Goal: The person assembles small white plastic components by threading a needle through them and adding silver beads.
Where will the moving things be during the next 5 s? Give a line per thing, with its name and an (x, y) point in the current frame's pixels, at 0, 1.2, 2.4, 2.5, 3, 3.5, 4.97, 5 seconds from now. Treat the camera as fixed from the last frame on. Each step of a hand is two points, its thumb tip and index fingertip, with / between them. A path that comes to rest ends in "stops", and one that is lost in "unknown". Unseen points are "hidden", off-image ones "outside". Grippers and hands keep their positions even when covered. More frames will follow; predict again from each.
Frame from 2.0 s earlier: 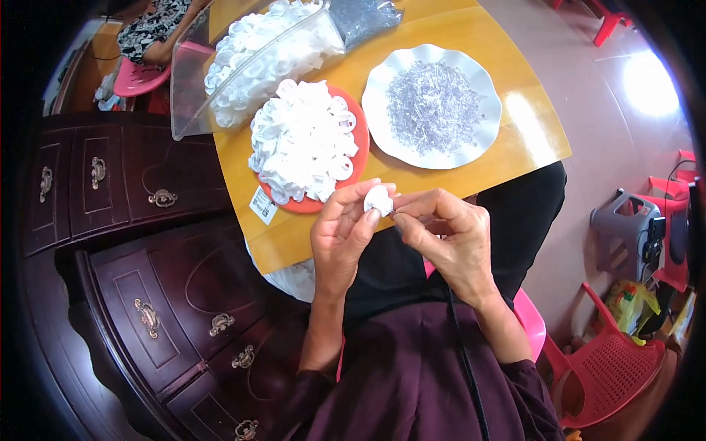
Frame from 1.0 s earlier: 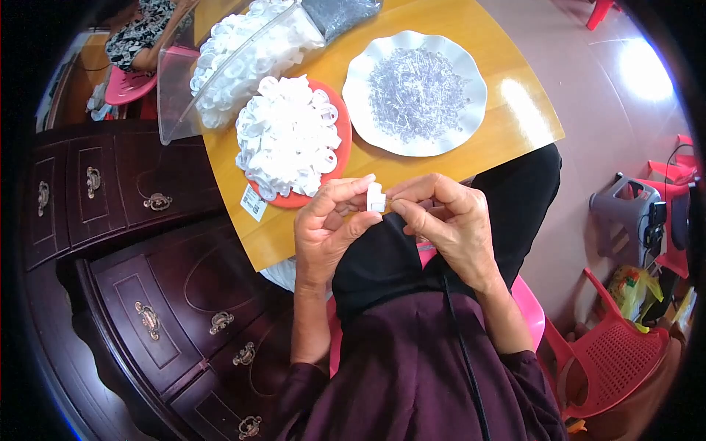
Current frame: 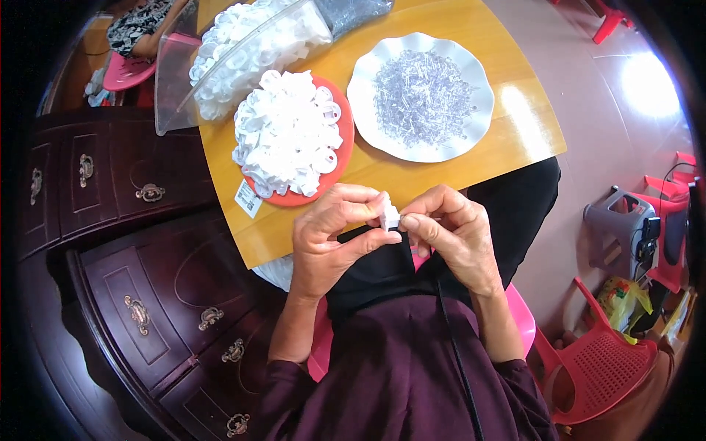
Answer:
small white plastic cap: hidden hidden hidden hidden (261, 170) (347, 186) (352, 192) (352, 192)
clear bead with wire pins: hidden hidden (375, 180) (368, 184) (359, 195) (362, 195) (367, 202) (367, 202)
left hand: (394, 239)/(381, 212) (401, 112)/(393, 98) (258, 180)/(252, 171) (250, 173)/(246, 162) (255, 181)/(252, 170) (329, 183)/(339, 171) (336, 200)/(353, 168) (338, 200)/(353, 169)
right hand: (408, 218)/(406, 214) (430, 138)/(435, 124) (384, 183)/(384, 183) (376, 185)/(376, 185) (367, 198)/(367, 197) (370, 204)/(372, 192) (377, 208)/(379, 200) (377, 207)/(379, 200)

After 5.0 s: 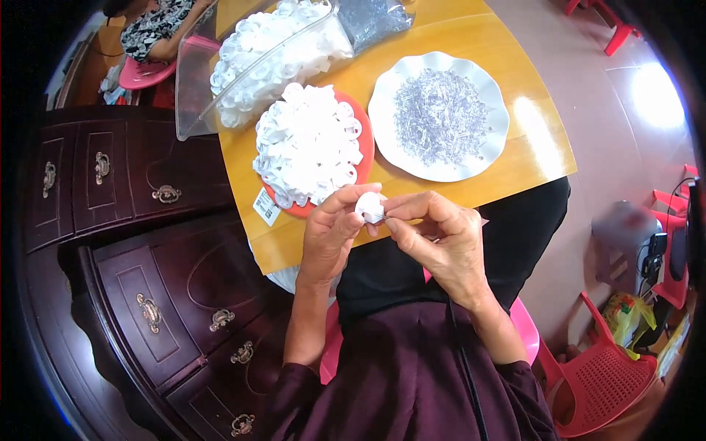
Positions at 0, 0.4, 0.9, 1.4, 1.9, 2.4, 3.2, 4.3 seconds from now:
small white plastic cap: (371, 207) (374, 208) (387, 213) (393, 193) hidden hidden hidden hidden
clear bead with wire pins: (385, 218) (388, 215) (400, 216) hidden hidden hidden hidden hidden
clear bead with wire pins: hidden hidden hidden hidden hidden hidden (416, 145) (376, 217)
left hand: (357, 215)/(372, 184) (370, 222)/(373, 188) (388, 234)/(383, 195) (394, 215)/(397, 179) (347, 86)/(350, 51) (430, 114)/(428, 107) (401, 138)/(403, 134) (361, 217)/(369, 219)
right hand: (394, 224)/(397, 217) (398, 221)/(401, 214) (407, 218)/(408, 214) (408, 209)/(408, 203) (467, 169)/(469, 163) (458, 159)/(461, 152) (426, 152)/(420, 148) (392, 235)/(384, 218)

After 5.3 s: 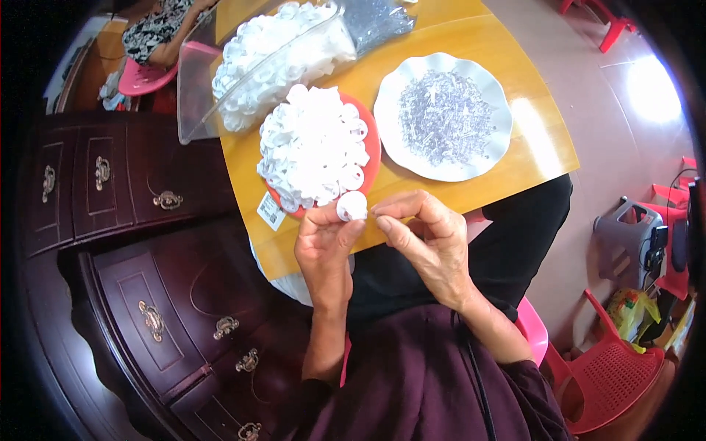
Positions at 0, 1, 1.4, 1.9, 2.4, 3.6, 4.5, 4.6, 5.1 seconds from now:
small white plastic cap: (352, 206) (372, 206) (375, 205) (390, 216) (404, 221) hidden hidden hidden hidden
clear bead with wire pins: (373, 215) (390, 217) (390, 214) (403, 216) (415, 223) hidden hidden hidden hidden
clear bead with wire pins: hidden hidden hidden hidden hidden hidden (420, 205) (407, 214) (398, 216)
left hand: (360, 224)/(340, 210) (381, 225)/(361, 211) (385, 225)/(365, 214) (386, 240)/(372, 212) (400, 243)/(392, 209) (419, 122)/(416, 103) (411, 210)/(410, 206) (397, 219)/(396, 213) (301, 185)/(290, 176)
right hand: (380, 225)/(384, 214) (399, 223)/(399, 212) (400, 221)/(401, 211) (413, 215)/(411, 212) (421, 222)/(423, 223) (463, 157)/(466, 148) (427, 207)/(426, 203) (415, 217)/(415, 214) (407, 219)/(408, 219)

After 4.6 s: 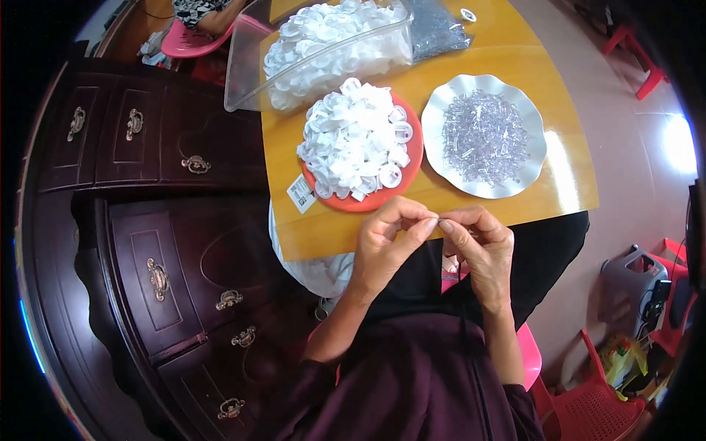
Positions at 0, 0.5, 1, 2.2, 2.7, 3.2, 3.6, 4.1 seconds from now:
small white plastic cap: hidden hidden (405, 201) (435, 214) (442, 215) (443, 217) (446, 219) (440, 217)
clear bead with wire pins: (439, 219) (429, 220) (424, 222) (445, 225) (452, 222) stops
left hand: (429, 222)/(429, 216) (340, 173)/(330, 162) (410, 219)/(400, 198) (440, 229)/(429, 181) (439, 226)/(455, 185) (442, 228)/(458, 185) (446, 232)/(458, 188) (442, 238)/(430, 181)
right hand: (445, 223)/(445, 221) (438, 224)/(438, 225) (429, 229)/(433, 221) (448, 231)/(455, 223) (455, 230)/(462, 222) stops

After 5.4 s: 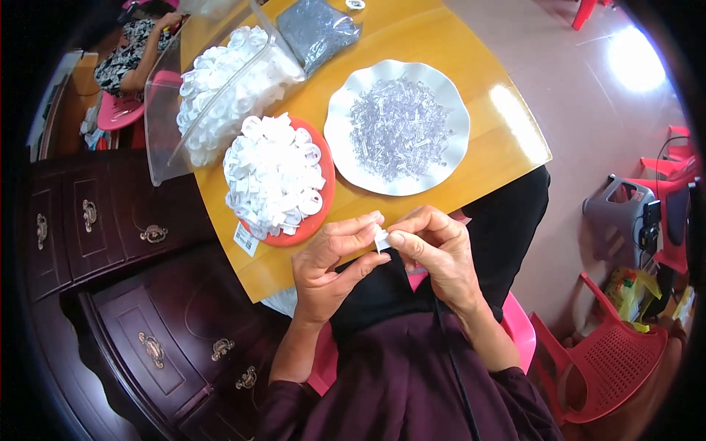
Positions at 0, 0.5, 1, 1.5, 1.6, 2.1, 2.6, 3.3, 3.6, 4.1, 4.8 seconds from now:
small white plastic cap: (381, 238) (169, 115) hidden hidden hidden hidden hidden hidden hidden hidden hidden
small white plastic cap: hidden hidden hidden hidden hidden hidden hidden (277, 220) (317, 229) (325, 227) (332, 230)
clear bead with wire pins: hidden hidden hidden hidden (403, 155) (423, 178) (378, 215) (333, 226) (323, 237) (341, 235) (351, 239)
left hand: (387, 259)/(376, 232) (175, 119)/(153, 98) (404, 136)/(398, 120) (387, 143)/(385, 141) (390, 151)/(387, 147) (391, 176)/(383, 157) (281, 230)/(272, 221) (268, 219)/(270, 217) (303, 225)/(305, 216) (324, 244)/(317, 200) (328, 248)/(325, 202)
right hand: (396, 237)/(392, 234) (443, 175)/(453, 162) (428, 164)/(435, 164) (415, 167)/(421, 150) (411, 169)/(414, 156) (432, 183)/(427, 183) (390, 216)/(389, 217) (340, 234)/(344, 226) (331, 243)/(327, 234) (349, 239)/(345, 233) (359, 242)/(357, 237)

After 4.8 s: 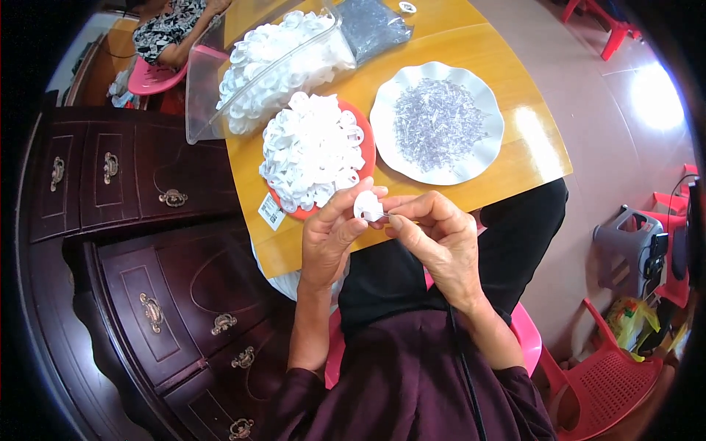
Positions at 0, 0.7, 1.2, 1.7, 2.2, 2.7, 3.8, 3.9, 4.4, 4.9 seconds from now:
small white plastic cap: (368, 206) (380, 210) (391, 211) (403, 214) (243, 73) hidden hidden hidden hidden hidden
small white plastic cap: hidden hidden hidden hidden hidden hidden hidden hidden (307, 187) (365, 213)
clear bead with wire pins: (387, 216) (395, 214) (404, 214) (412, 219) hidden hidden hidden hidden hidden hidden
clear bead with wire pins: hidden hidden hidden hidden hidden hidden (408, 202) (403, 205) (387, 208) (367, 222)
left hand: (362, 222)/(365, 180) (378, 230)/(377, 187) (396, 236)/(390, 188) (406, 235)/(402, 193) (251, 80)/(234, 50) (419, 158)/(416, 144) (394, 205)/(391, 202) (372, 208)/(367, 206) (305, 194)/(296, 186) (349, 207)/(357, 200)
right hand: (395, 220)/(393, 216) (406, 216)/(404, 214) (415, 213)/(412, 211) (417, 218)/(417, 219) (457, 182)/(462, 178) (456, 174)/(463, 172) (419, 207)/(422, 202) (410, 211)/(413, 207) (392, 213)/(396, 212) (373, 231)/(375, 218)

